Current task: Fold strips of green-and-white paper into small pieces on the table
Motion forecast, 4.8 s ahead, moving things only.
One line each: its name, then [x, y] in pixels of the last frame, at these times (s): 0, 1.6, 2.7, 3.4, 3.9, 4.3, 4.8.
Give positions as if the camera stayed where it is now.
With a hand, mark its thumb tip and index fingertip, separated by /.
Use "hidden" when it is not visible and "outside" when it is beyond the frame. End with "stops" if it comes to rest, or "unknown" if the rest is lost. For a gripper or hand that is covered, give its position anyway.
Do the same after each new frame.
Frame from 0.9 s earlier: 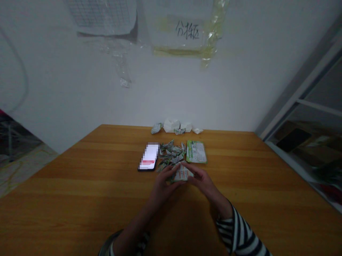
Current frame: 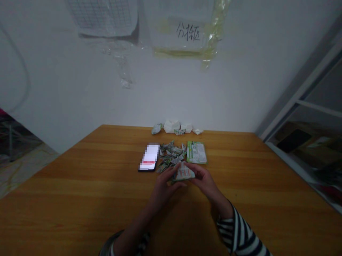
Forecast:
green-and-white printed paper: [183, 173] [182, 173] [180, 175] [180, 174] [182, 176] [181, 177] [182, 182]
right hand: [187, 179]/[186, 165] [188, 171]/[187, 167] [185, 175]/[182, 170] [184, 179]/[185, 172] [184, 178]/[182, 175] [187, 176]/[185, 179] [186, 177]/[184, 181]

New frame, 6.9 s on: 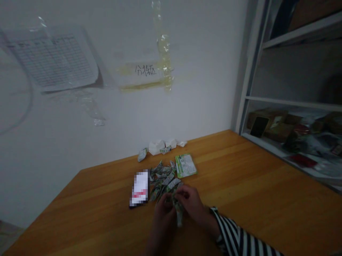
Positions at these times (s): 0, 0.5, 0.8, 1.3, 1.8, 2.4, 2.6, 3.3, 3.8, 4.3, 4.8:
green-and-white printed paper: [177, 206] [172, 199] [170, 200] [172, 199] [173, 196] [172, 195] [174, 197] [174, 195] [176, 200] [178, 196] [175, 199]
left hand: [182, 206]/[179, 199] [170, 203]/[173, 191] [171, 202]/[172, 188] [171, 196]/[173, 194] unknown
right hand: [177, 194]/[176, 196] [177, 202]/[168, 193] [178, 197]/[173, 200] [172, 200]/[174, 196] [176, 194]/[179, 191] [175, 194]/[175, 192] [173, 203]/[173, 198] [175, 195]/[175, 193] [181, 193]/[178, 199] [184, 192]/[180, 196] [182, 196]/[175, 194]

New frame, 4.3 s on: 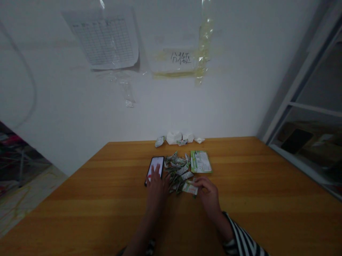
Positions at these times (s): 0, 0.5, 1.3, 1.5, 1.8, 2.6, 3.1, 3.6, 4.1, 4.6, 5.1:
green-and-white printed paper: [190, 188] [187, 189] [187, 196] [184, 194] [185, 192] [187, 186] [189, 185] [188, 188] [187, 191] [189, 194] [187, 189]
left hand: [169, 177]/[164, 166] [184, 186]/[185, 180] [189, 194]/[188, 186] [187, 191]/[187, 185] [184, 186]/[181, 183] [183, 183]/[183, 181] [184, 185]/[186, 183] [184, 192]/[185, 188] [187, 201]/[187, 187] [186, 197]/[189, 191] [185, 191]/[186, 187]
right hand: [197, 186]/[193, 189] [195, 189]/[188, 185] [189, 190]/[184, 179] [185, 195]/[184, 178] [188, 190]/[186, 177] [191, 186]/[191, 188] [189, 189]/[188, 183] [193, 193]/[189, 186] [191, 199]/[188, 188] [192, 200]/[189, 194] [190, 196]/[190, 188]

